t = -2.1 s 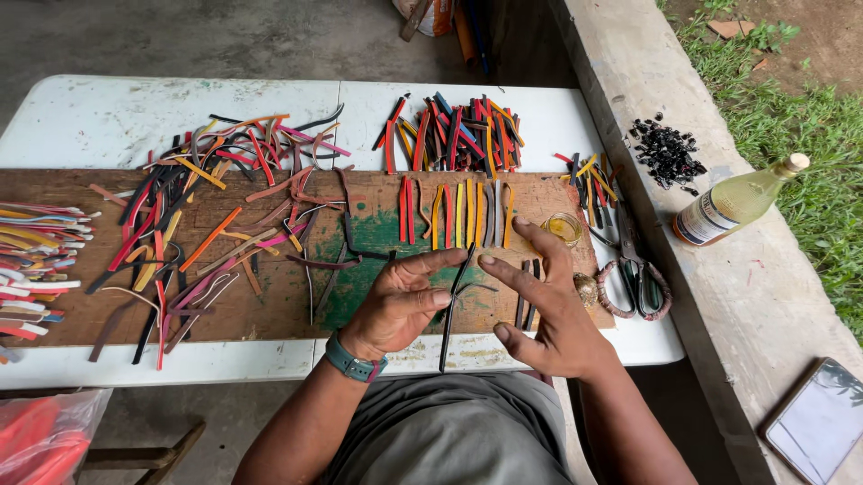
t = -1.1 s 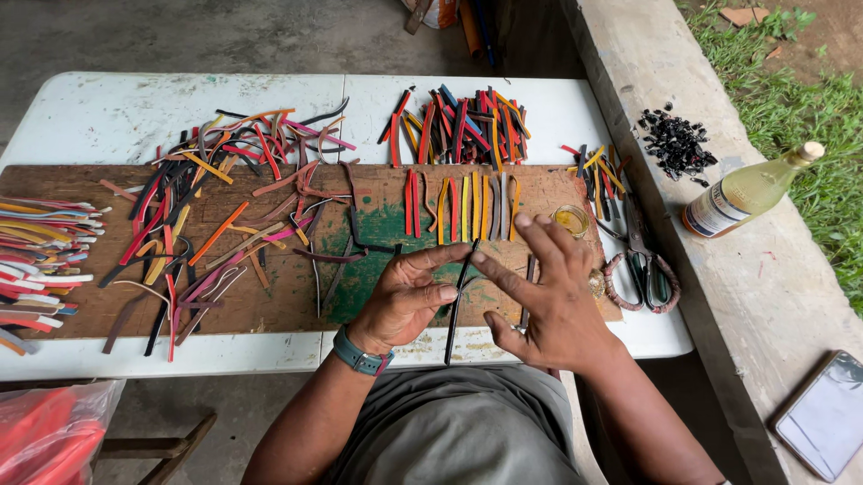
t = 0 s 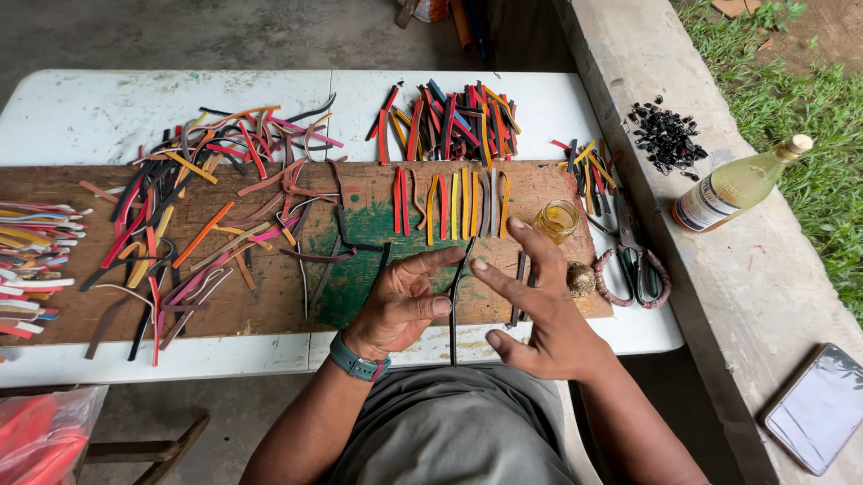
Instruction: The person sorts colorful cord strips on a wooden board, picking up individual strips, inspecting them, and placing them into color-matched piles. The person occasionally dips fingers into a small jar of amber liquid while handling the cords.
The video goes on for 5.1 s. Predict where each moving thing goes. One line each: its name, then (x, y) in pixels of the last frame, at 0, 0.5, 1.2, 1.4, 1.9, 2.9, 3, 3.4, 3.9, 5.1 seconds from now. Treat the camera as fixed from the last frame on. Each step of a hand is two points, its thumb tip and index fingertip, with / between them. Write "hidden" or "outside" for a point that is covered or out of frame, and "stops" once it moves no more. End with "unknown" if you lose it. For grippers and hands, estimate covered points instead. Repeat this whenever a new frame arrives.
black cord strip: (453, 299) (451, 295) (447, 281) (445, 281) (437, 256) (444, 269) (452, 273) (507, 287) hidden (501, 287)
left hand: (443, 307)/(457, 253) (443, 300)/(455, 245) (438, 292)/(443, 253) (437, 293)/(441, 248) (440, 293)/(434, 223) (439, 316)/(445, 230) (444, 324)/(453, 234) (499, 323)/(515, 263) (499, 298)/(516, 256) (160, 227)/(156, 227)
right hand: (492, 338)/(479, 270) (477, 337)/(464, 284) (476, 344)/(465, 274) (479, 351)/(451, 289) (466, 353)/(450, 285) (483, 399)/(459, 350) (479, 376)/(463, 317) (639, 298)/(646, 242) (668, 309)/(673, 263) (555, 245)/(563, 209)

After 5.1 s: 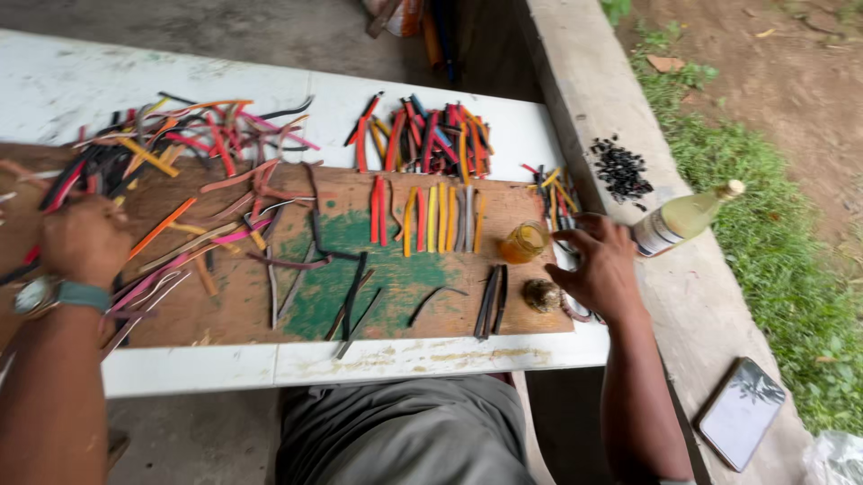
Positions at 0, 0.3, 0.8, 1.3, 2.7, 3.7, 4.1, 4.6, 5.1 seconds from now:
left hand: (118, 216)/(113, 215) (124, 239)/(100, 239) (213, 194)/(209, 190) (311, 220)/(305, 206) (173, 302)/(158, 289) (174, 260)/(155, 259) (170, 267)/(151, 263) (192, 236)/(184, 221) (394, 265)/(396, 234)
right hand: (550, 265)/(560, 232) (533, 269)/(539, 241) (552, 278)/(557, 244) (552, 276)/(559, 245) (543, 259)/(545, 243) (527, 273)/(531, 245) (530, 272)/(531, 243) (550, 280)/(550, 251) (533, 315)/(524, 257)

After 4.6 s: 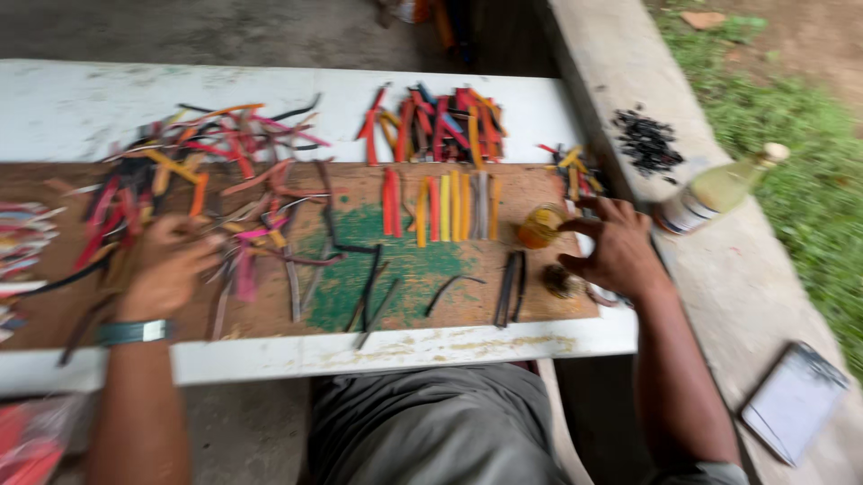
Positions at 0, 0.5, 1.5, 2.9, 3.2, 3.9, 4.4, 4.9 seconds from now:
black cord strip: hidden (405, 231) (467, 292) (465, 274) (469, 261) (478, 267) (468, 261) (475, 272)
left hand: (211, 239)/(202, 225) (395, 255)/(395, 224) (458, 290)/(471, 239) (457, 279)/(462, 241) (462, 284)/(462, 226) (466, 316)/(477, 226) (455, 315)/(466, 223) (460, 323)/(472, 230)
right hand: (563, 262)/(562, 232) (537, 297)/(526, 239) (513, 322)/(503, 252) (518, 362)/(499, 279) (485, 353)/(478, 270) (496, 355)/(487, 299) (497, 390)/(477, 336) (497, 390)/(481, 334)

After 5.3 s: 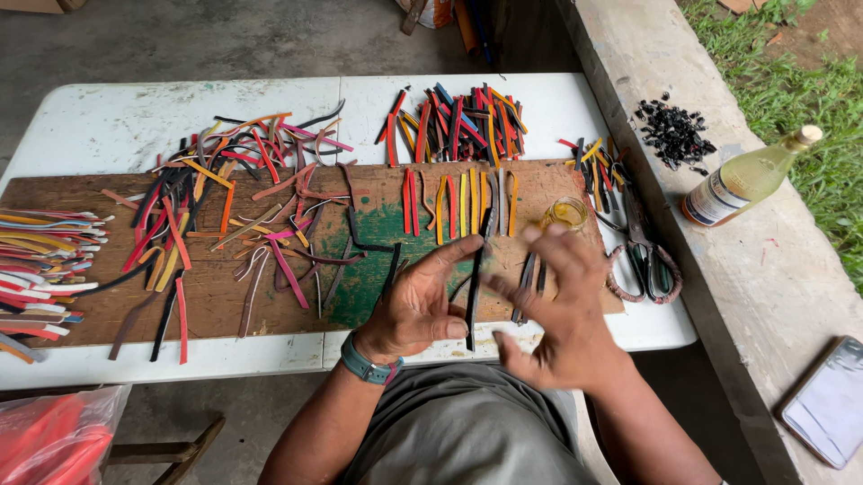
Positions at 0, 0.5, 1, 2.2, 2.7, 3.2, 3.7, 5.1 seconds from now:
black cord strip: (476, 279) (504, 287) (480, 270) (503, 274) stops
left hand: (460, 324)/(475, 239) (498, 320)/(512, 261) (470, 305)/(479, 247) (496, 305)/(509, 253) (494, 291)/(501, 242) (172, 272)/(145, 235) (220, 275)/(208, 282) (281, 231)/(273, 235)
right hand: (498, 340)/(491, 287) (569, 300)/(583, 250) (523, 293)/(531, 214) (539, 234)/(575, 182) (595, 258)/(628, 213) (579, 253)/(609, 221) (559, 255)/(583, 222) (572, 251)/(583, 213)

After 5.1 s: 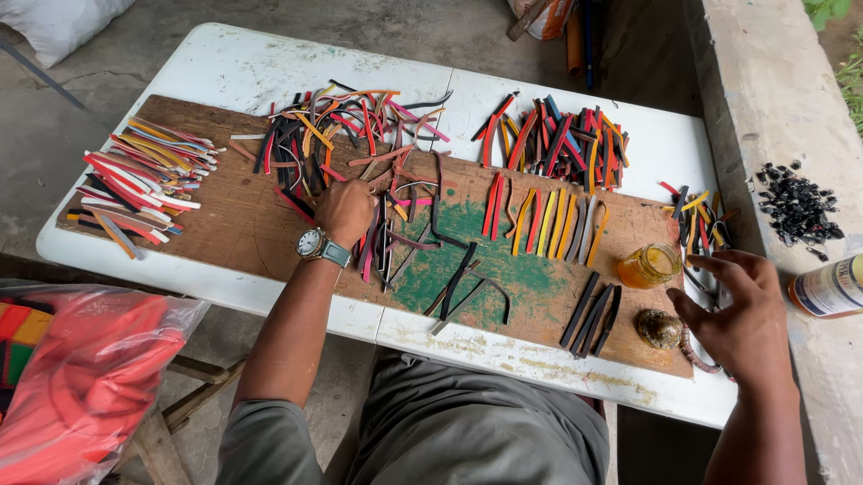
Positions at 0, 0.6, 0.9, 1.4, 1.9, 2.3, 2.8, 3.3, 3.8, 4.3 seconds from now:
dark brown cord strip: hidden (358, 172) (384, 200) (541, 300) (558, 321) (547, 309) (560, 312) (567, 318) (566, 314) (557, 308)
left hand: (374, 198)/(366, 200) (349, 174)/(345, 163) (386, 192)/(386, 164) (536, 287)/(558, 241) (550, 307)/(577, 262) (537, 299)/(556, 253) (550, 304)/(573, 259) (558, 307)/(583, 258) (557, 304)/(585, 257) (544, 299)/(568, 254)
right hand: (674, 295)/(698, 260) (623, 275)/(643, 249) (639, 281)/(654, 251) (632, 351)/(638, 281) (595, 342)/(612, 275) (674, 278)/(676, 257) (652, 302)/(663, 264) (609, 354)/(610, 281) (590, 362)/(594, 291) (577, 377)/(571, 328)

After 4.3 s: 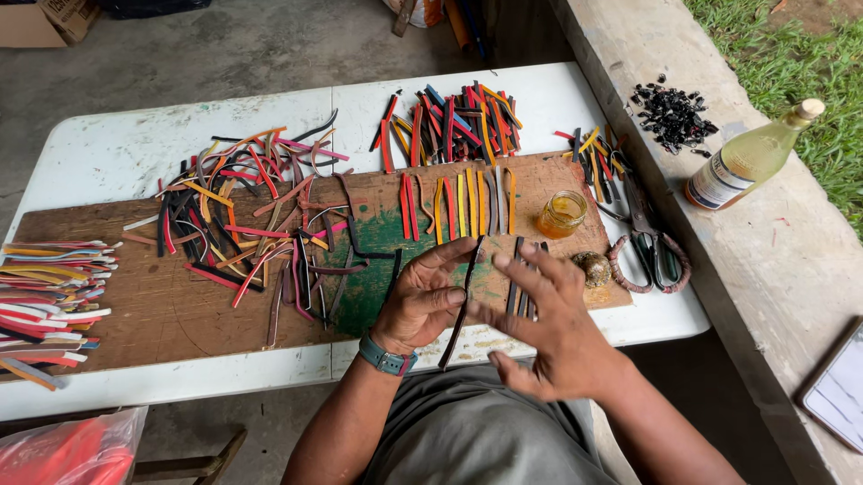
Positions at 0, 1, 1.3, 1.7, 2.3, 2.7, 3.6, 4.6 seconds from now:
dark brown cord strip: (464, 304) (460, 267) (468, 284) (461, 289) (470, 302) (496, 287) (487, 290) (487, 290)
left hand: (456, 299)/(467, 250) (465, 303)/(448, 220) (467, 324)/(467, 231) (458, 327)/(463, 229) (461, 344)/(475, 246) (486, 311)/(503, 248) (278, 249)/(273, 236) (254, 250)/(246, 249)
right hand: (501, 364)/(482, 319) (487, 356)/(480, 300) (501, 376)/(484, 319) (510, 415)/(486, 362) (502, 346)/(493, 288) (644, 302)/(653, 245) (599, 287)/(618, 248) (541, 260)/(547, 233)

